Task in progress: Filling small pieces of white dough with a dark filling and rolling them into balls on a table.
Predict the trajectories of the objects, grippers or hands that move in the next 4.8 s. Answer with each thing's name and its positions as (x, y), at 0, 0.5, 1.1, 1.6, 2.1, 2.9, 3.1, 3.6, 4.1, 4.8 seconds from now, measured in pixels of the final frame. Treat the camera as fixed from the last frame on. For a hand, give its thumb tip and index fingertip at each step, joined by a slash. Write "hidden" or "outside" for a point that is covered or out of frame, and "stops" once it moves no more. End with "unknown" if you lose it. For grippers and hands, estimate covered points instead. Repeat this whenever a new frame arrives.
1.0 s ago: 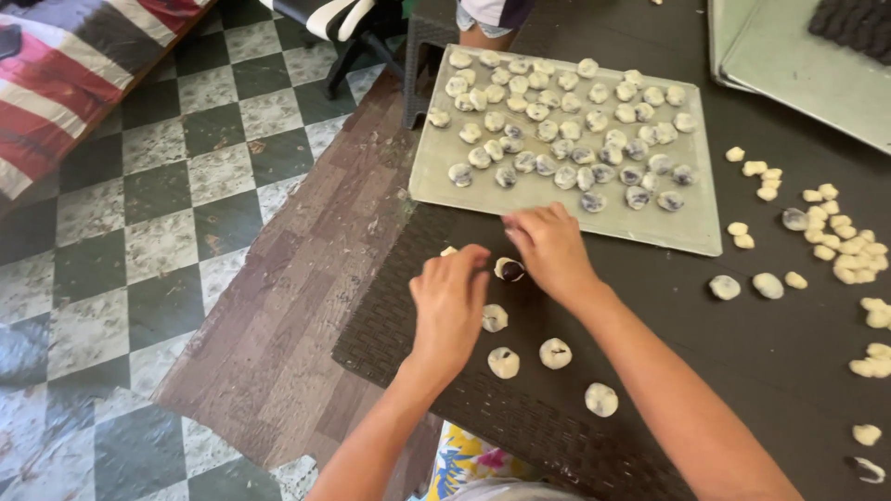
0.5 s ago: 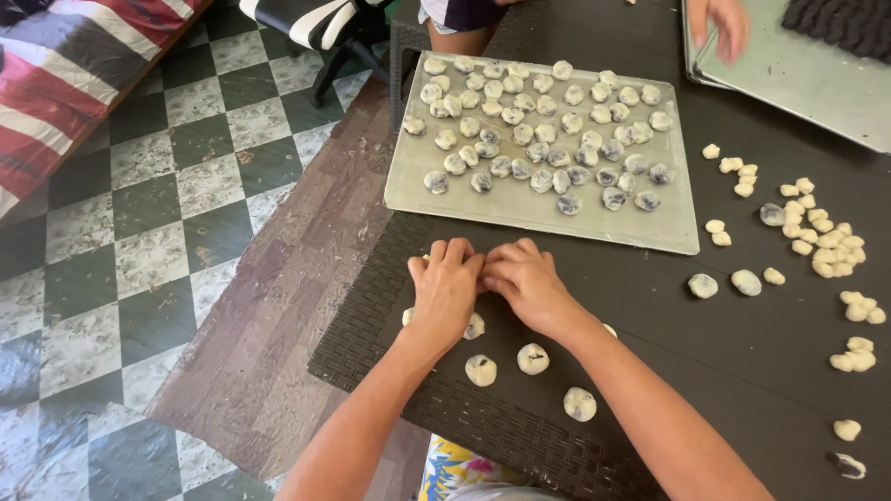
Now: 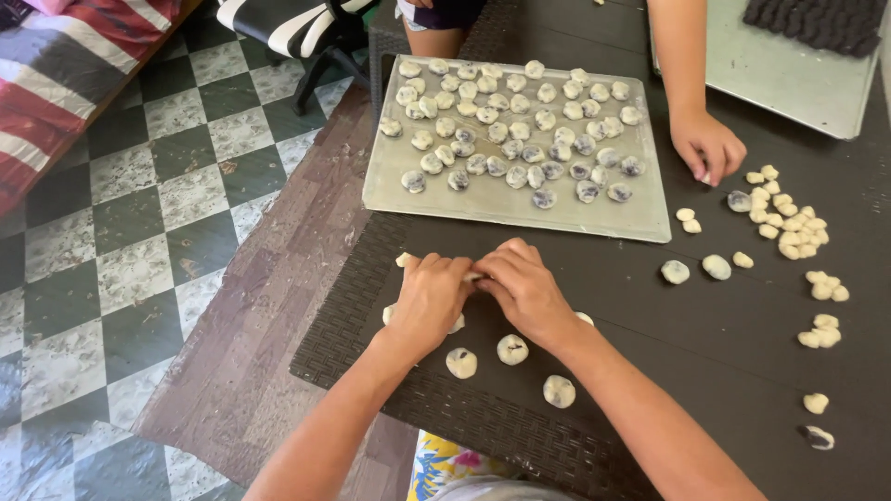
white dough ball with dark filling: (472, 277) (580, 316) (711, 363) (689, 355) (692, 359) (687, 361) (685, 363) (830, 308) (786, 289) (786, 289)
filled white dough ball: (583, 320) (583, 320) (583, 320) (583, 320) (583, 320) (579, 326) (575, 326) (647, 317) (722, 308) (722, 308)
left hand: (469, 288)/(466, 270) (614, 280)/(615, 273) (702, 358)/(728, 325) (684, 360)/(677, 349) (671, 371)/(685, 336) (594, 311)/(598, 295) (581, 325)/(581, 312) (769, 307)/(780, 302) (569, 259)/(572, 255) (496, 293)/(494, 273)
right hand: (476, 279)/(474, 273) (628, 288)/(628, 283) (699, 370)/(717, 359) (687, 373)/(705, 377) (720, 376)/(728, 366) (680, 308)/(690, 267) (683, 340)/(694, 307) (828, 309)/(840, 293) (660, 290)/(655, 283) (506, 282)/(504, 279)

